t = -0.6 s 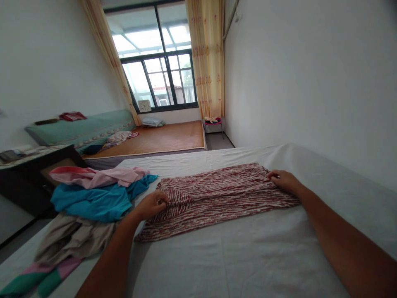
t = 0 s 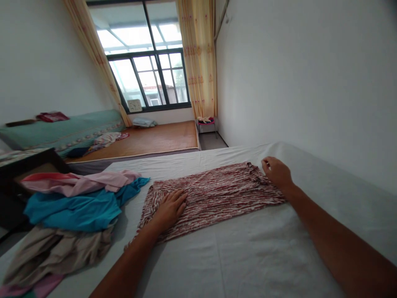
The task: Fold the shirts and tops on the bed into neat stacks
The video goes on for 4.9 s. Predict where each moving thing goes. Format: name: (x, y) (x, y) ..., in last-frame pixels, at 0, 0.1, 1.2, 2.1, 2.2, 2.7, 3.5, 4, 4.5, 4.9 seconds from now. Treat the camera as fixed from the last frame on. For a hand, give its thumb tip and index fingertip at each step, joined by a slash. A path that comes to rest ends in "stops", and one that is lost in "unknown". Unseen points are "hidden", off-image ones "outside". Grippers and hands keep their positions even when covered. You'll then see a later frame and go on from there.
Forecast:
red and white striped top: (212, 199) (212, 197) (213, 197) (217, 198) (216, 198) (208, 200) (198, 202) (195, 202) (192, 203) (197, 197)
left hand: (184, 204)/(188, 195) (184, 204)/(188, 194) (148, 195)/(152, 188) (173, 202)/(176, 192) (173, 202)/(176, 193) (172, 203)/(175, 193) (172, 203)/(175, 194) (172, 204)/(175, 194) (171, 203)/(174, 194) (195, 217)/(201, 202)
right hand: (259, 163)/(258, 164) (244, 177)/(238, 174) (246, 179)/(244, 172) (261, 176)/(271, 178) (260, 178)/(270, 179) (241, 174)/(240, 169) (216, 181)/(213, 175) (204, 183)/(202, 179) (202, 198)/(200, 188) (214, 181)/(213, 175)

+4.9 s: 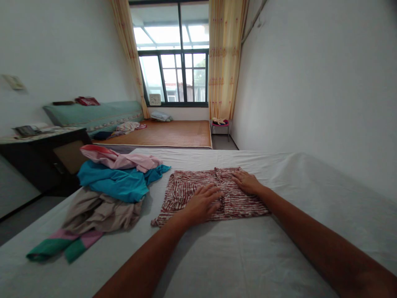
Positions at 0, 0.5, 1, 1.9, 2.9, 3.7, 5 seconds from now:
red and white striped top: (217, 190) (211, 192) (206, 199) (173, 197) (183, 200) (187, 198) (227, 194)
left hand: (218, 207)/(223, 195) (226, 222)/(234, 211) (178, 179)/(179, 185) (172, 180)/(174, 178) (176, 186)/(176, 179) (173, 185)/(176, 179) (176, 186)/(178, 182)
right hand: (233, 179)/(231, 174) (237, 178)/(236, 172) (248, 195)/(253, 193) (167, 209)/(165, 206) (192, 187)/(190, 179) (207, 189)/(207, 178) (236, 179)/(233, 174)

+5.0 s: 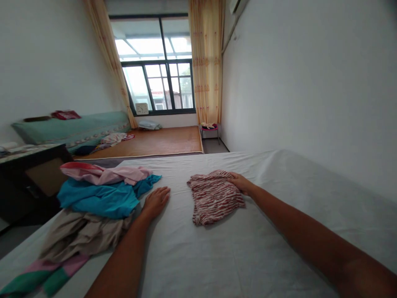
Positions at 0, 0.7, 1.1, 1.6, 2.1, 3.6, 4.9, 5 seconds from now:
red and white striped top: (215, 196) (302, 185) (303, 184) (306, 186) (300, 188) (305, 187) stops
pink T-shirt with red collar: (107, 174) (107, 174) (107, 174) (107, 174) (107, 174) (113, 177) (194, 200) (194, 199)
left hand: (167, 195)/(170, 190) (168, 194)/(169, 189) (168, 194)/(169, 189) (167, 195)/(169, 189) (168, 195)/(169, 189) (115, 184)/(101, 179) (233, 237)/(240, 239) (235, 237)/(241, 238)
right hand: (225, 181)/(223, 176) (317, 172)/(316, 171) (317, 180)/(315, 185) (306, 173)/(309, 171) (280, 172)/(277, 168) (227, 193)/(221, 187) (214, 203)/(208, 188) (212, 203)/(205, 190)

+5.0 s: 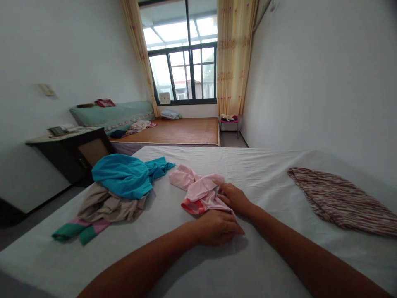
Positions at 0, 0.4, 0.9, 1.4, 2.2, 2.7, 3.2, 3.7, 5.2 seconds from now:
pink T-shirt with red collar: (201, 191) (204, 189) (243, 190) (243, 191) (216, 183) (218, 182) (219, 181) (221, 178) (223, 197)
left hand: (237, 238)/(244, 240) (238, 241)/(244, 241) (219, 215)/(232, 208) (231, 223)/(236, 222) (186, 175)/(189, 184) (200, 195)/(202, 191) (204, 214)/(206, 205) (199, 192)/(200, 194) (197, 205)/(200, 209)
right hand: (219, 198)/(213, 183) (230, 185)/(223, 176) (269, 172)/(266, 166) (267, 173)/(266, 173) (230, 159)/(229, 159) (253, 181)/(254, 180) (261, 183)/(261, 179) (256, 183)/(256, 184) (270, 185)/(267, 191)

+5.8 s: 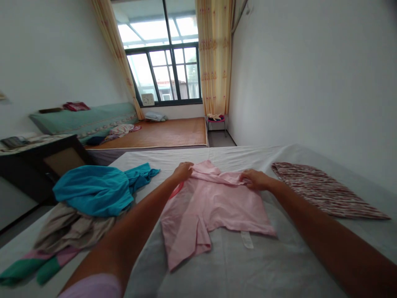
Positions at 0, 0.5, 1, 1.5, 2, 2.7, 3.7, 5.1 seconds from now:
pink T-shirt with red collar: (214, 204) (215, 204) (214, 198) (213, 200) (211, 181) (214, 186) stops
left hand: (191, 171)/(194, 167) (192, 162)/(193, 162) (185, 163)/(188, 158) (157, 237)/(172, 235) (178, 177)/(179, 180) (171, 190)/(175, 187) (183, 186)/(185, 179) (195, 195)/(197, 188)
right hand: (248, 187)/(241, 183) (245, 171)/(242, 172) (243, 162)/(239, 158) (273, 237)/(262, 228) (247, 179)/(250, 181) (268, 210)/(265, 212) (252, 200)/(253, 200) (234, 167)/(235, 167)

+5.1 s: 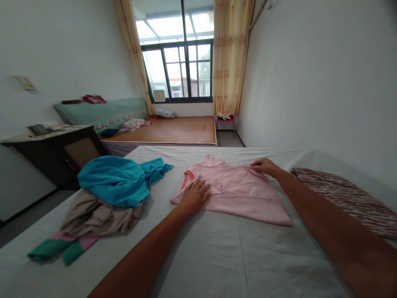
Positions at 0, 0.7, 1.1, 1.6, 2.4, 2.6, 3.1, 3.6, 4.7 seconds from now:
left hand: (210, 193)/(211, 186) (197, 173)/(199, 169) (214, 167)/(214, 164) (204, 147)/(202, 145) (203, 182)/(202, 176) (197, 185)/(202, 183) (195, 180)/(201, 178) (196, 186)/(195, 177) (196, 187)/(196, 179)
right hand: (250, 168)/(250, 168) (266, 207)/(261, 206) (268, 205)/(263, 207) (262, 159)/(261, 159) (256, 191)/(250, 188) (249, 196)/(244, 191) (251, 195)/(245, 191) (269, 186)/(266, 181) (265, 183)/(263, 181)

